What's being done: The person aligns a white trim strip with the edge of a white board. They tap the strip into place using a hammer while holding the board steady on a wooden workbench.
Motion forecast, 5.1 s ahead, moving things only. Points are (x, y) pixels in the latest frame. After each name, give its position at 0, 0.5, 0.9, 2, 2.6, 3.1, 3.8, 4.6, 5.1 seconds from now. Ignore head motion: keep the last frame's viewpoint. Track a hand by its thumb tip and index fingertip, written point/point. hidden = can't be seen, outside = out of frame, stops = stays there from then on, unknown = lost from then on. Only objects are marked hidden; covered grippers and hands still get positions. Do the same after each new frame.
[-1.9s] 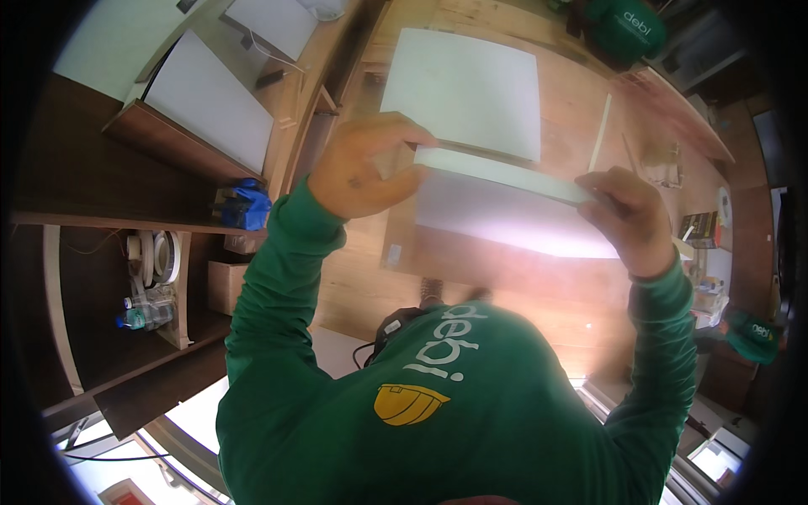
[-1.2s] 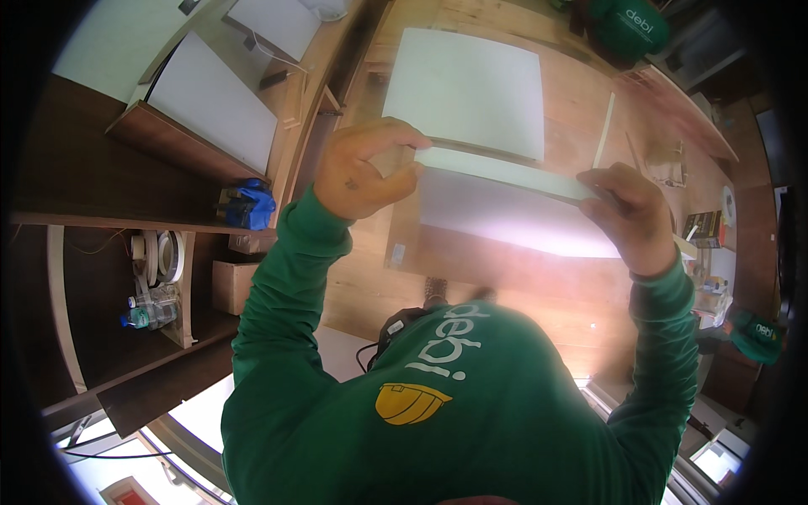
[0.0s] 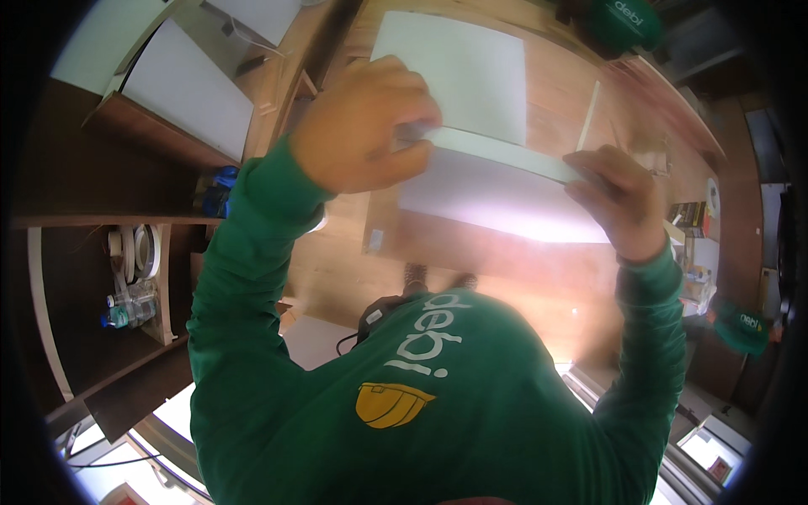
white board: (499, 194) (510, 197) (515, 197) (526, 200) (525, 200) (510, 194) (498, 195) (508, 205) (514, 207)
white trim strip: (499, 151) (518, 159) (524, 160) (538, 166) (537, 166) (512, 155) (494, 154) (510, 161) (524, 167)
left hand: (413, 145)/(430, 122) (460, 155)/(474, 136) (466, 157)/(482, 134) (510, 168)/(514, 152) (510, 169)/(513, 152) (436, 155)/(448, 125) (392, 151)/(399, 121) (444, 153)/(454, 122) (459, 162)/(467, 140)

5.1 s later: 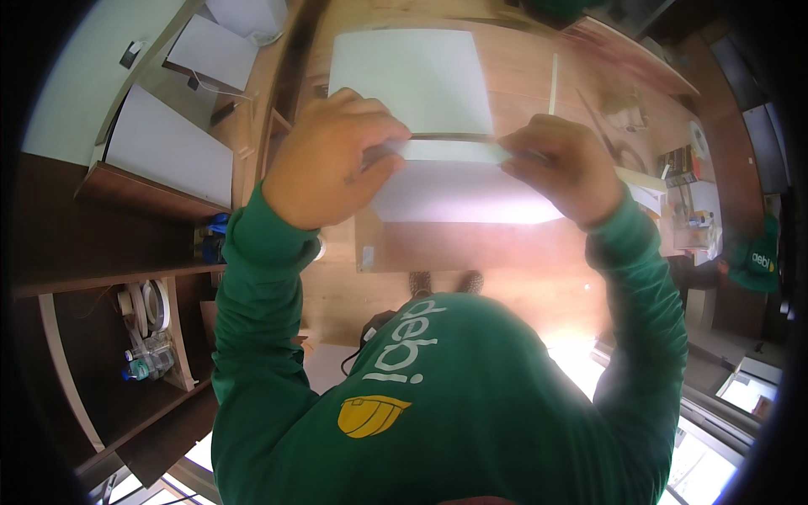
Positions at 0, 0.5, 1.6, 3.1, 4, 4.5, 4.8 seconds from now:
white board: (461, 191) (491, 197) (507, 191) (512, 193) (524, 191) (539, 196) (568, 204)
white trim strip: (461, 150) (496, 153) (509, 159) (516, 165) (523, 160) (541, 161) (569, 168)
left hand: (395, 161)/(398, 139) (483, 165)/(485, 144) (478, 166)/(482, 147) (471, 169)/(478, 151) (502, 167)/(504, 149) (525, 170)/(529, 152) (557, 174)/(558, 158)
right hand: (514, 169)/(512, 147) (515, 175)/(509, 146) (594, 182)/(593, 168) (590, 188)/(591, 174) stops

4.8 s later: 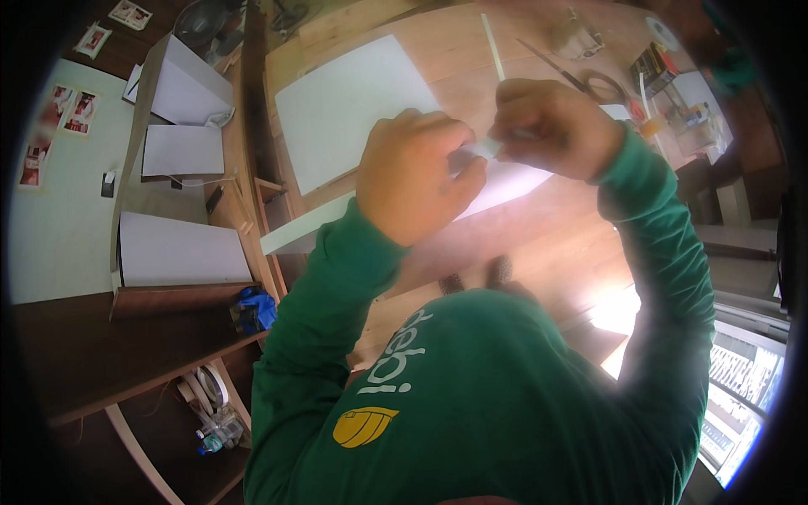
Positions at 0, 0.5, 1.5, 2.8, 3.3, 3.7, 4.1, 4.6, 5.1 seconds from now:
white board: (495, 188) (491, 179) (495, 183) (557, 151) (559, 152) (557, 154) (508, 165) (527, 154) (530, 156)
white trim strip: (480, 149) (482, 147) (486, 146) (545, 124) (547, 123) (545, 124) (506, 133) (525, 127) (528, 127)
left hand: (470, 163)/(464, 145) (472, 164)/(464, 150) (472, 162)/(471, 140) (526, 143)/(525, 117) (529, 142)/(531, 119) (529, 141)/(529, 117) (594, 124)/(591, 107) (584, 122)/(584, 103) (591, 123)/(589, 104)
right hand: (513, 159)/(508, 141) (577, 135)/(568, 105) (581, 136)/(574, 119) (610, 105)/(610, 101) (608, 107)/(609, 102) (605, 107)/(607, 104) (607, 109)/(602, 99) (622, 119)/(616, 100) (614, 117)/(607, 105)

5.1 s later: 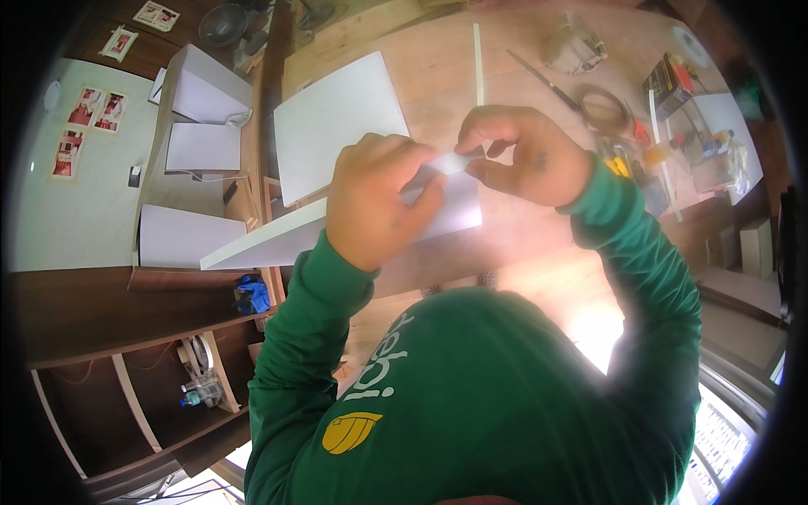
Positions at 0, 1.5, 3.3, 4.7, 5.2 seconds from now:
white board: (309, 239) (299, 243) (321, 247) (338, 247) (339, 250)
white trim strip: (316, 210) (297, 219) (302, 218) (338, 205) (333, 210)
left hand: (434, 182)/(432, 159) (406, 194)/(401, 173) (258, 228)/(265, 223) (258, 248)/(255, 231) (256, 252)/(254, 236)
right hand: (477, 170)/(467, 154) (460, 175)/(435, 144) (472, 193)/(426, 154) (371, 213)/(376, 200) (369, 220)/(377, 209)

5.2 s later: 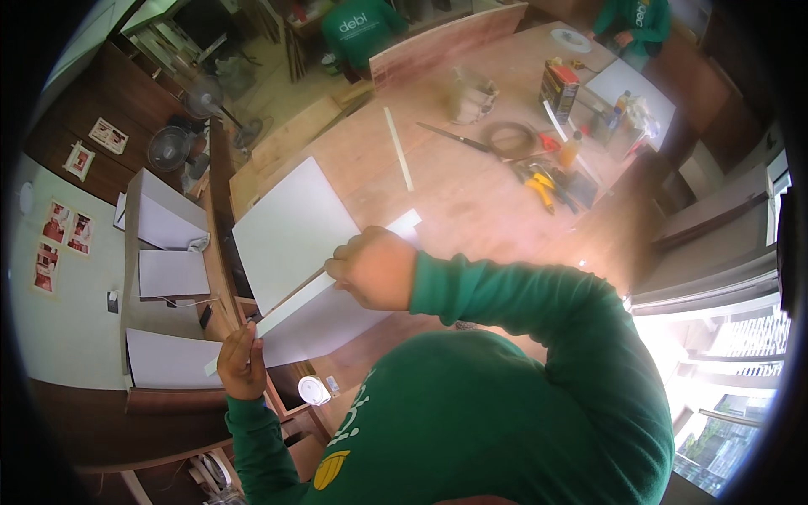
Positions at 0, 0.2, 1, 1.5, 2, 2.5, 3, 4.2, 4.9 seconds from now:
white board: (326, 319) (323, 323) (312, 333) (321, 331) (319, 327) (297, 351) (292, 346) (279, 351) (275, 354)
white trim strip: (313, 288) (312, 292) (295, 299) (297, 302) (300, 298) (260, 325) (266, 322) (260, 328) (259, 330)
left hand: (254, 341)/(250, 326) (254, 344)/(246, 326) (254, 341)/(244, 327) (252, 349)/(244, 335) (257, 344)/(239, 332) (248, 348)/(241, 330) (249, 345)/(242, 330) (236, 358)/(229, 345) (230, 362)/(223, 351)
right hand: (344, 285)/(347, 274) (346, 287)/(349, 276) (313, 307)/(322, 285) (314, 305)/(319, 286) (315, 301)/(322, 283) (274, 331)/(283, 312) (273, 329)/(282, 309) (256, 341)/(277, 322) (253, 342)/(277, 324)

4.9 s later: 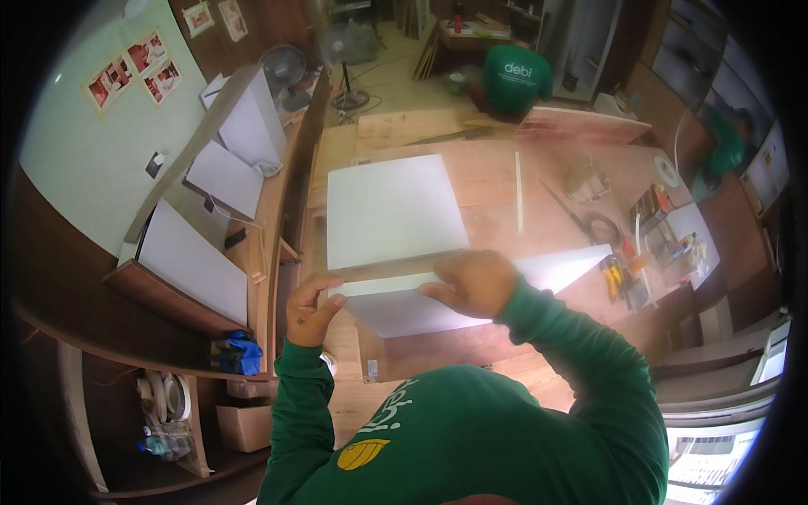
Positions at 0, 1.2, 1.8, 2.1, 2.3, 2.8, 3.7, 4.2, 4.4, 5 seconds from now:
white board: (429, 312) (440, 314) (480, 297) (494, 297) (509, 291) (549, 268) (577, 275) (580, 277) (580, 277) (522, 290)
white trim strip: (423, 280) (428, 272) (478, 263) (493, 264) (506, 260) (504, 243) (551, 251) (556, 252) (554, 252) (501, 267)
dark hammer: (627, 285) (627, 285) (627, 285) (627, 285) (627, 285) (627, 285) (627, 285) (629, 275) (625, 273) (651, 259)
left hand: (342, 299)/(338, 283) (412, 282)/(409, 269) (410, 281)/(405, 266) (427, 283)/(418, 265) (472, 276)/(463, 258) (564, 233)/(553, 223) (573, 258)/(573, 239) (578, 263)/(578, 245) (578, 263)/(579, 243) (499, 278)/(490, 260)
right hand: (426, 289)/(454, 284) (439, 283)/(436, 254) (453, 353)/(467, 352) (524, 377)/(524, 369) (548, 393)/(552, 397) (581, 363)/(579, 361) (614, 306)/(619, 303) (608, 295)/(612, 289) (603, 294)/(607, 291) (631, 273)/(629, 277)

